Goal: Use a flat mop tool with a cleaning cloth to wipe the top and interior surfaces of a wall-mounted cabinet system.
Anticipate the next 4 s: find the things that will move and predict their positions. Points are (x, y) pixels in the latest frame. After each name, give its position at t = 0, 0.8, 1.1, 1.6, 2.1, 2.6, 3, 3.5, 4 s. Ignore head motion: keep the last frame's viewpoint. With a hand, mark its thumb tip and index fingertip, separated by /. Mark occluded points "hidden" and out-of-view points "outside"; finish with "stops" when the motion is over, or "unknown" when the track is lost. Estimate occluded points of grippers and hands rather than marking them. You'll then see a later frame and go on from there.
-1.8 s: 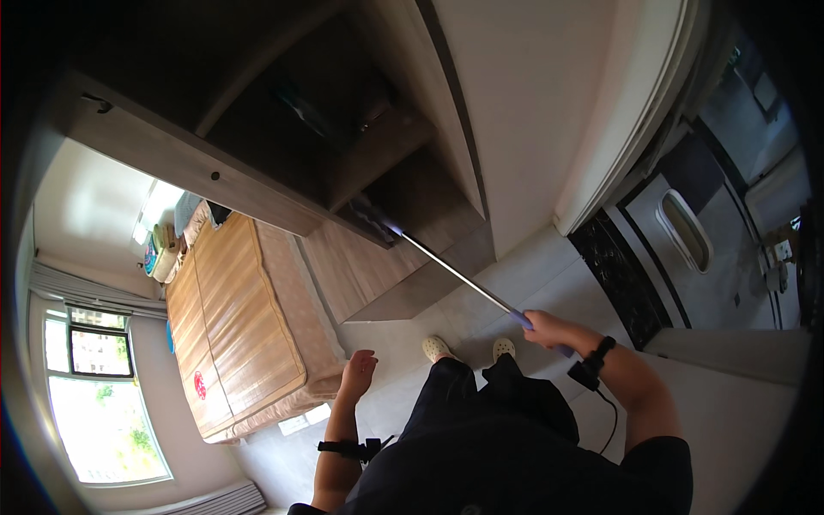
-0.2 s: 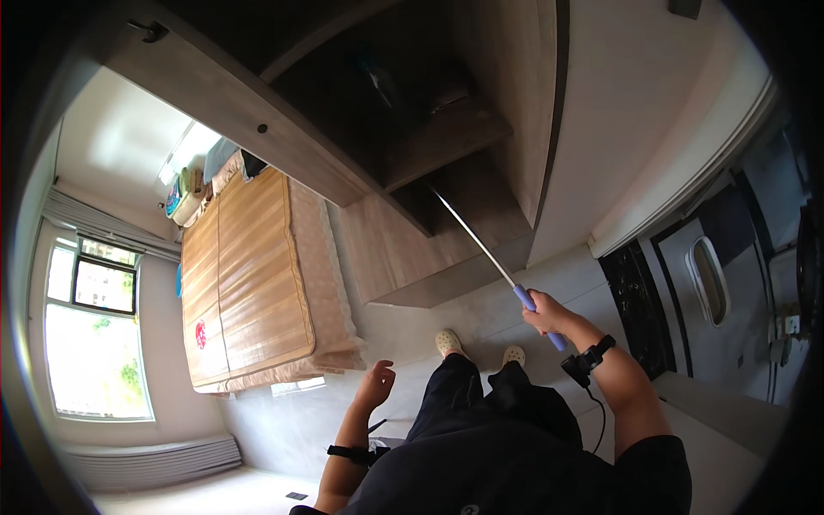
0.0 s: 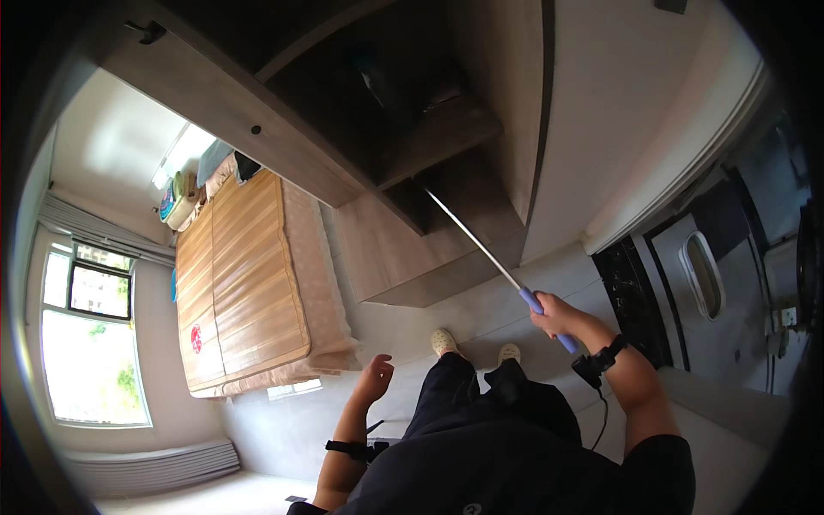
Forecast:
purple flat mop with metal pole and white cloth: (465, 228) (507, 288) (501, 259) (507, 266) (482, 236) (466, 224) (463, 226) (478, 231) (494, 265)
left hand: (390, 369)/(389, 359) (408, 365)/(407, 355) (404, 379)/(401, 369) (406, 383)/(404, 374) (399, 391)/(396, 383) (391, 402)/(388, 395) (391, 401)/(388, 394) (394, 388)/(392, 379) (390, 368)/(390, 361)
right hand: (533, 315)/(536, 313) (572, 377)/(575, 371) (570, 353)/(561, 348) (561, 341)/(567, 349) (534, 324)/(542, 331) (505, 303)/(512, 307) (499, 306)/(506, 308) (531, 332)/(539, 334) (545, 375)/(555, 380)

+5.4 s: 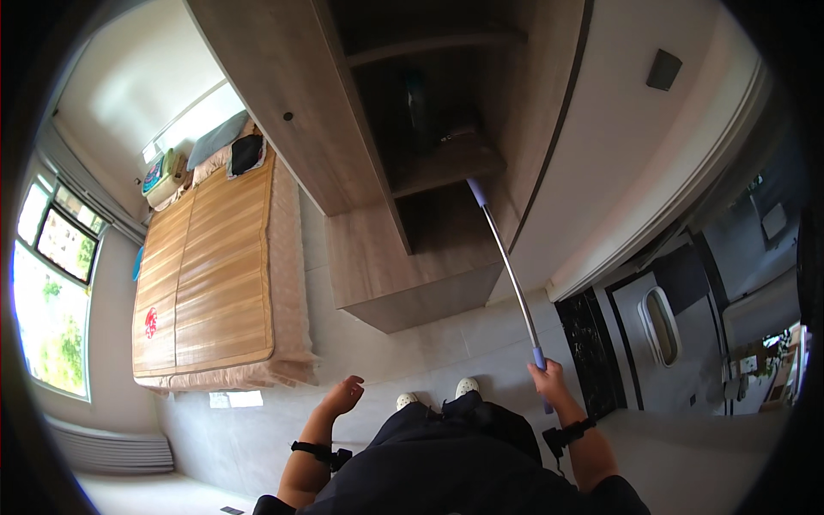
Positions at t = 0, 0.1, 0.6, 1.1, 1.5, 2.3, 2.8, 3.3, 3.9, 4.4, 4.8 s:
purple flat mop with metal pole and white cloth: (506, 259) (509, 270) (496, 245) (491, 244) (502, 284) (496, 277) (481, 259) (482, 252) (517, 333) (491, 264) (480, 245)
left hand: (360, 390)/(361, 383) (362, 388)/(363, 380) (356, 386)/(356, 378) (348, 401)/(346, 394) (358, 386)/(360, 379) (344, 397)/(344, 389) (330, 406)/(329, 399) (318, 411)/(317, 405) (332, 390)/(332, 382) (328, 398)/(327, 390) (324, 411)/(323, 403)
right hand: (530, 367)/(536, 375) (534, 379)/(540, 387) (518, 345)/(523, 354) (504, 328)/(510, 336) (532, 389)/(536, 397) (508, 357)/(503, 363) (487, 309)/(485, 328) (492, 316)/(491, 336) (525, 416)/(520, 434) (505, 330)/(504, 349) (486, 303)/(487, 321)

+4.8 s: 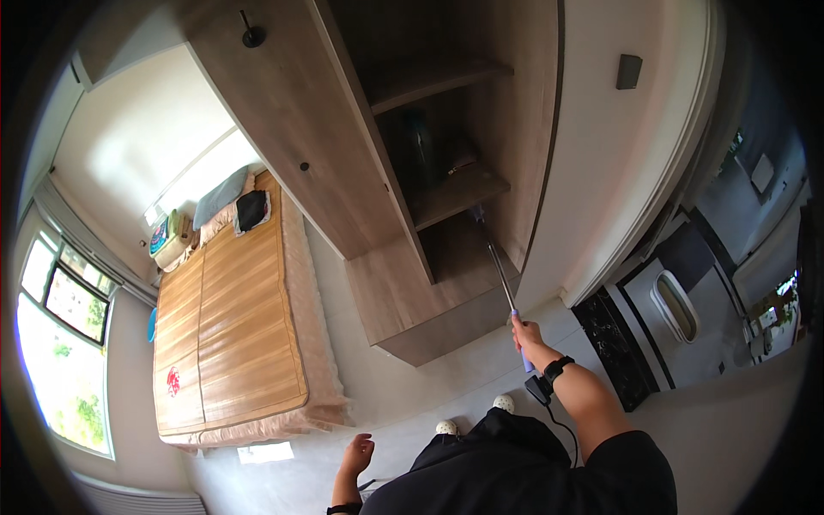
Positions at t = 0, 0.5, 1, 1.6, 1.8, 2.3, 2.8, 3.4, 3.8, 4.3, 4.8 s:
purple flat mop with metal pole and white cloth: (497, 261) (506, 263) (539, 290) (571, 319) (570, 296) (563, 235) (514, 180) (546, 209) (603, 264) (563, 252) (519, 200)
left hand: (371, 443)/(368, 436) (387, 426)/(385, 419) (384, 421)/(384, 415) (404, 403)/(405, 396) (405, 400)/(407, 393) (401, 404)/(402, 396) (389, 402)/(388, 394) (387, 400)/(387, 393) (406, 387)/(406, 387) (403, 399)/(403, 395) (393, 404)/(391, 396)
right hand: (512, 313)/(515, 331) (520, 309)/(521, 327) (573, 373)/(572, 388) (596, 426)/(592, 440) (597, 413)/(593, 426) (599, 364)/(593, 380) (555, 275)/(554, 293) (587, 330)/(583, 346) (627, 405)/(620, 419) (607, 384)/(614, 391) (549, 309)/(558, 313)

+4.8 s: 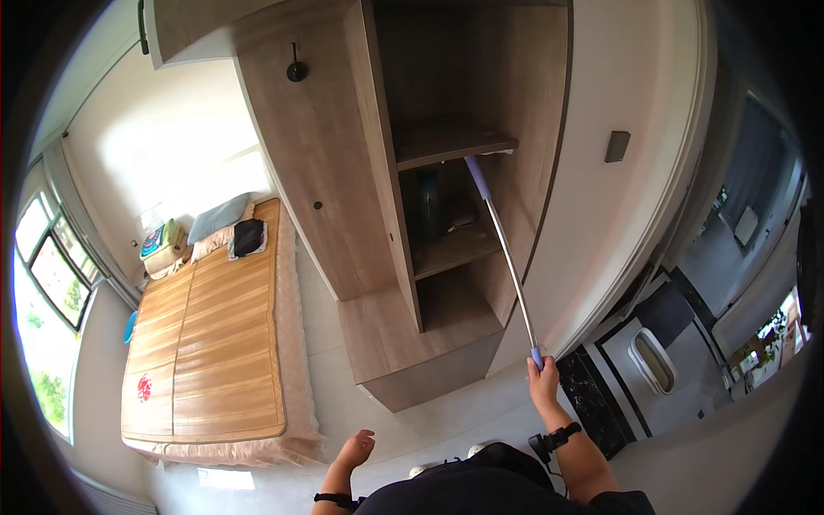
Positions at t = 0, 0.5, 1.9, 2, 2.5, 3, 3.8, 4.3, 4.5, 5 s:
purple flat mop with metal pole and white cloth: (510, 260) (495, 238) (500, 247) (488, 240) (475, 240) (471, 247) (501, 288) (522, 324) (518, 343) (526, 369)
left hand: (374, 443)/(373, 435) (370, 455)/(368, 449) (372, 446)/(372, 440) (370, 451)/(369, 445) (369, 454)/(366, 448) (369, 445)/(368, 439) (375, 436)/(375, 429) (386, 420)/(387, 413) (385, 398)/(387, 391) (480, 389)/(484, 362)
right hand: (531, 360)/(539, 364) (518, 315)/(528, 320) (539, 353)/(549, 359) (528, 343)/(538, 349) (511, 326)/(518, 332) (510, 336)/(518, 341) (552, 416)/(560, 418) (569, 439)/(579, 441) (570, 445)/(581, 447) (573, 467)/(586, 467)

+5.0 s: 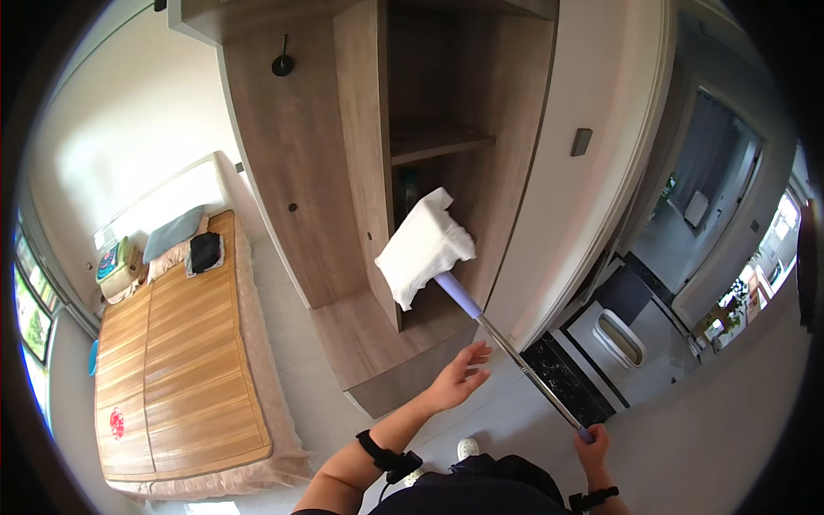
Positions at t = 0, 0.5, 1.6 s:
purple flat mop with metal pole and white cloth: (512, 353) (543, 328) (568, 129)
left hand: (485, 371)/(483, 346) (550, 339)/(546, 316) (549, 334)/(541, 318)
right hand: (575, 436)/(587, 434) (583, 418)/(592, 416) (611, 282)/(607, 291)

